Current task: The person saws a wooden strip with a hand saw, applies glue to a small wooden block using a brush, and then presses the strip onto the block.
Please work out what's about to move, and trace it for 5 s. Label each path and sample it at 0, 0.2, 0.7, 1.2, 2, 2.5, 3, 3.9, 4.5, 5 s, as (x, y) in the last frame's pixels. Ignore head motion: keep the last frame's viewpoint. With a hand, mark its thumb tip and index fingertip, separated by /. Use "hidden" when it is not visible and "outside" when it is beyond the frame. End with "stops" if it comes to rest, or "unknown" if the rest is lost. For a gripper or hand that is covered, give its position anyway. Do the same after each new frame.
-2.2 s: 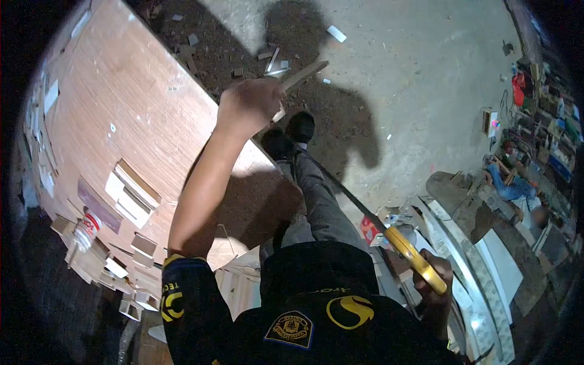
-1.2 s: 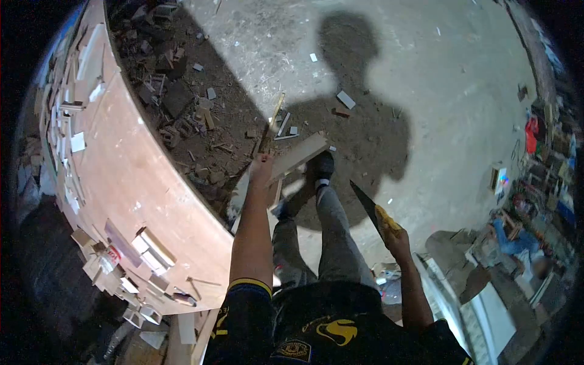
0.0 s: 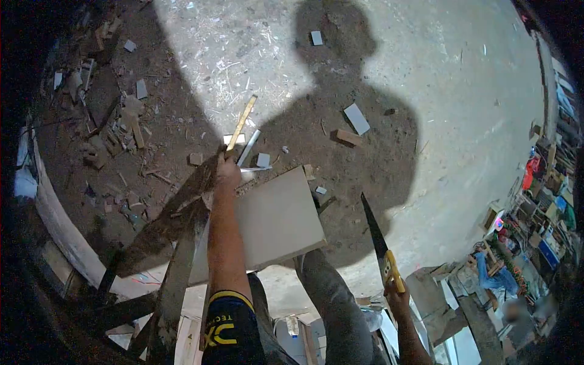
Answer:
hand saw with yellow handle: (381, 248) (390, 259) (457, 350) hidden hidden hidden hidden hidden hidden hidden
long wooden strip: (239, 128) (237, 112) outside hidden hidden hidden hidden hidden outside outside
right hand: (391, 283)/(389, 284) (393, 290)/(391, 292) (428, 344)/(421, 342) outside unknown

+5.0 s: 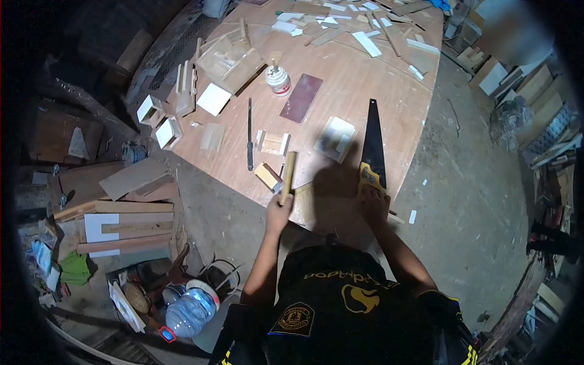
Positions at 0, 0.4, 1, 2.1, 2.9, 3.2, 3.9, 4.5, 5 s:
long wooden strip: (287, 182) (241, 155) (236, 190) (431, 221) (426, 214) (427, 215) (423, 193) (423, 197) (401, 196)
thin saw blade with dark handle: (250, 137) (250, 137) (248, 141) (410, 228) (410, 228) (407, 230) (404, 208) (404, 204) (402, 209)
left hand: (289, 195)/(285, 200) (249, 163)/(242, 166) (249, 190)/(248, 193) (422, 217)/(426, 231) (410, 211)/(412, 234) (408, 213)/(410, 232) (401, 207)/(393, 214) (404, 220)/(396, 216) (391, 210)/(382, 205)
right hand: (363, 199)/(366, 186) (363, 201)/(364, 188) (329, 203)/(332, 185) (414, 280)/(427, 279) (428, 284)/(439, 282) (431, 287)/(440, 284) (420, 271)/(429, 268) (418, 271)/(429, 251) (396, 259)/(412, 228)

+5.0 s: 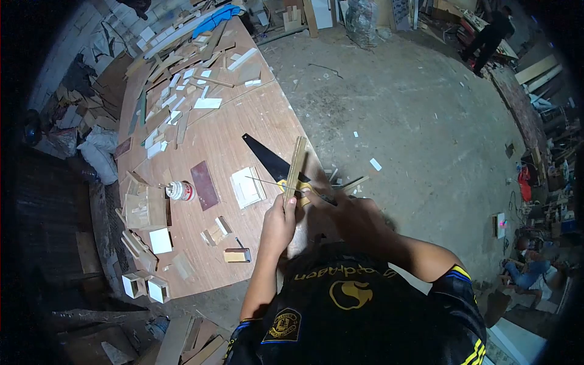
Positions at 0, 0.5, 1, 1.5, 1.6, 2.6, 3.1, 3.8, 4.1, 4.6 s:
long wooden strip: (292, 181) (290, 179) (282, 188) (271, 199) (262, 201) (261, 199) (269, 196) (250, 201) stops
thin saw blade with dark handle: (297, 189) (300, 189) (295, 199) (265, 207) (268, 210) (266, 206) (267, 204) (260, 206) (252, 207) (252, 206)
left hand: (293, 198)/(292, 200) (291, 199)/(287, 203) (278, 208)/(274, 212) (268, 221)/(266, 222) (264, 223)/(262, 224) (263, 217)/(261, 220) (267, 217)/(265, 217) (256, 215)/(253, 219) stops
right hand: (336, 221)/(314, 191) (338, 221)/(315, 191) (313, 224)/(293, 200) (307, 241)/(281, 209) (306, 243)/(279, 210) (295, 229)/(269, 205) (297, 230)/(272, 204) (299, 234)/(267, 202) (288, 218)/(262, 202) (285, 219)/(261, 203)

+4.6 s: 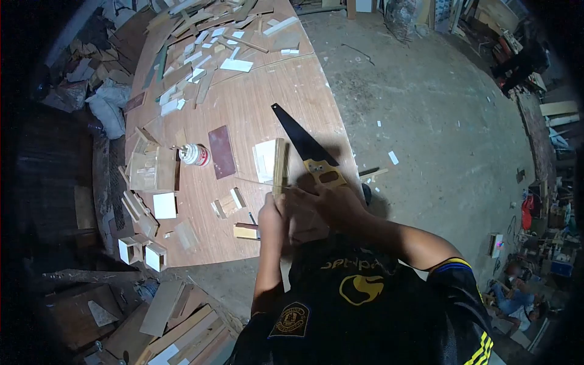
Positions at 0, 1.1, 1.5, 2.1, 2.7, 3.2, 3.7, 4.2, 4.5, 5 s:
long wooden strip: (278, 178) (290, 178) (277, 176) (250, 203) (280, 221) (302, 197) (329, 151) (329, 122) (338, 103) (333, 101)
thin saw blade with dark handle: (285, 186) (277, 185) (280, 185) (285, 174) (317, 180) (340, 182) (384, 175) (386, 140) (355, 133) (323, 148)
left hand: (283, 198)/(279, 199) (281, 197)/(280, 198) (281, 194)/(280, 195) (253, 193)/(252, 193) (278, 188)/(281, 195) (308, 176)/(304, 187) (334, 140)/(325, 144) (339, 111)/(331, 105) (337, 113)/(326, 108) (329, 121)/(314, 122)
right hand: (319, 205)/(296, 185) (315, 205)/(293, 185) (317, 205)/(296, 187) (323, 198)/(304, 182) (339, 204)/(333, 189) (358, 209)/(356, 195) (395, 191)/(391, 184) (394, 152)/(393, 153) (360, 144)/(361, 146) (334, 153)/(331, 151)

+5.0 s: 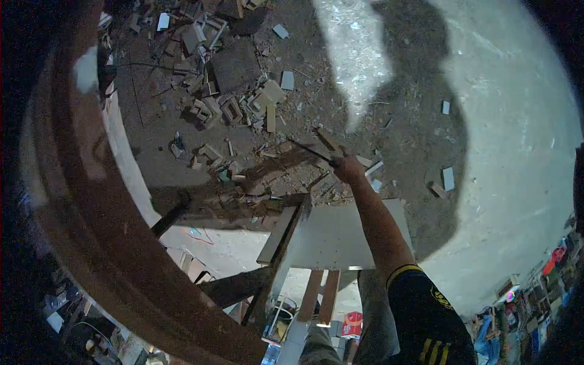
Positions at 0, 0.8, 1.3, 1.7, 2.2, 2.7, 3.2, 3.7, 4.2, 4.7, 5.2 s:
long wooden strip: outside outside outside outside (202, 344) (193, 333) (196, 319) (177, 360) stops
short wooden strip piece: (326, 141) (357, 150) (413, 339) outside outside outside outside outside outside outside outside
thin saw blade with dark handle: (316, 153) (338, 152) (402, 278) outside outside outside hidden outside outside (220, 363) (204, 357)
left hand: (212, 343)/(183, 326) outside/(186, 353) outside outside (168, 340)/(178, 336) (163, 328)/(169, 326) (179, 326)/(184, 317) outside outside outside outside
right hand: (336, 168)/(332, 159) (352, 185)/(351, 167) (394, 332)/(401, 319) outside outside outside outside outside outside outside outside

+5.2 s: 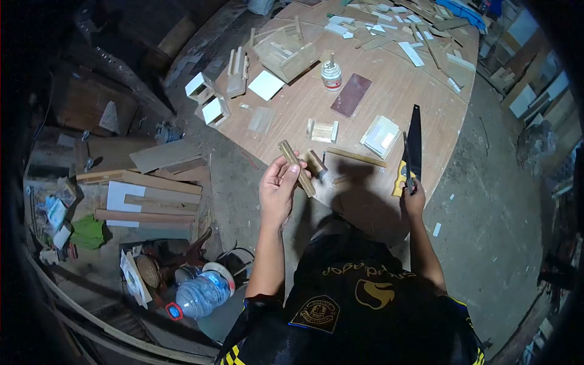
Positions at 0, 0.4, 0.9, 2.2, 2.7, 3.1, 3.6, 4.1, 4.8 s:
short wooden strip piece: (297, 169) (284, 194) (237, 172) (279, 109) (304, 140) (308, 196) (300, 208) (299, 228) (291, 223)
sanding block: (315, 163) (315, 163) (315, 163) (321, 157) (352, 151) (357, 159) (343, 159) (300, 194) (332, 172)
left hand: (295, 166)/(296, 154) (276, 189)/(279, 177) (227, 170)/(232, 162) (261, 125)/(269, 118) (288, 158)/(298, 149) (301, 213)/(300, 198) (300, 216)/(314, 206) (278, 205)/(301, 224) (296, 225)/(289, 223)
right hand: (407, 188)/(414, 179) (405, 183)/(412, 172) (327, 174)/(328, 161) (296, 167)/(325, 128) (336, 162)/(363, 127) (346, 181)/(368, 123) (340, 188)/(358, 134) (315, 214)/(303, 184) (324, 208)/(312, 162)

